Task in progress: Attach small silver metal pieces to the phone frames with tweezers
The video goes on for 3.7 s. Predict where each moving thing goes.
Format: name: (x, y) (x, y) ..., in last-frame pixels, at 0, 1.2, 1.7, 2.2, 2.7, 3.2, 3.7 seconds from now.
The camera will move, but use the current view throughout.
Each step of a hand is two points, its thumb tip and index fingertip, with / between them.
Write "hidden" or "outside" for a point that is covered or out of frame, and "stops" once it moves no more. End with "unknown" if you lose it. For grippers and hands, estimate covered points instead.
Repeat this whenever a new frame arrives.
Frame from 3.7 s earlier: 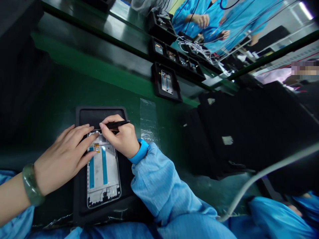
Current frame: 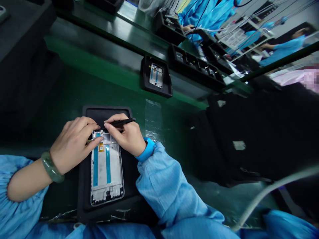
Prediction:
black tweezers: (119, 123) (128, 113) (135, 116) (126, 131) (121, 136) (118, 129) (110, 116)
right hand: (106, 125)/(106, 124) (125, 116)/(121, 111) (128, 114)/(124, 114) (110, 131)/(111, 127) (109, 137)/(105, 135) (104, 130)/(103, 130) (100, 124)/(102, 118)

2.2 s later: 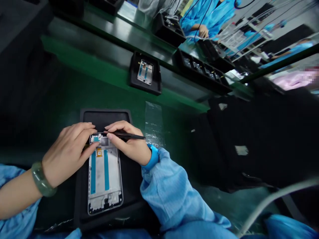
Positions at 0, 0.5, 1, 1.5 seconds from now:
black tweezers: (125, 135) (120, 141) (117, 134) (108, 120)
right hand: (108, 136)/(109, 131) (107, 142)/(103, 141) (102, 135)/(101, 135) (98, 129)/(100, 122)

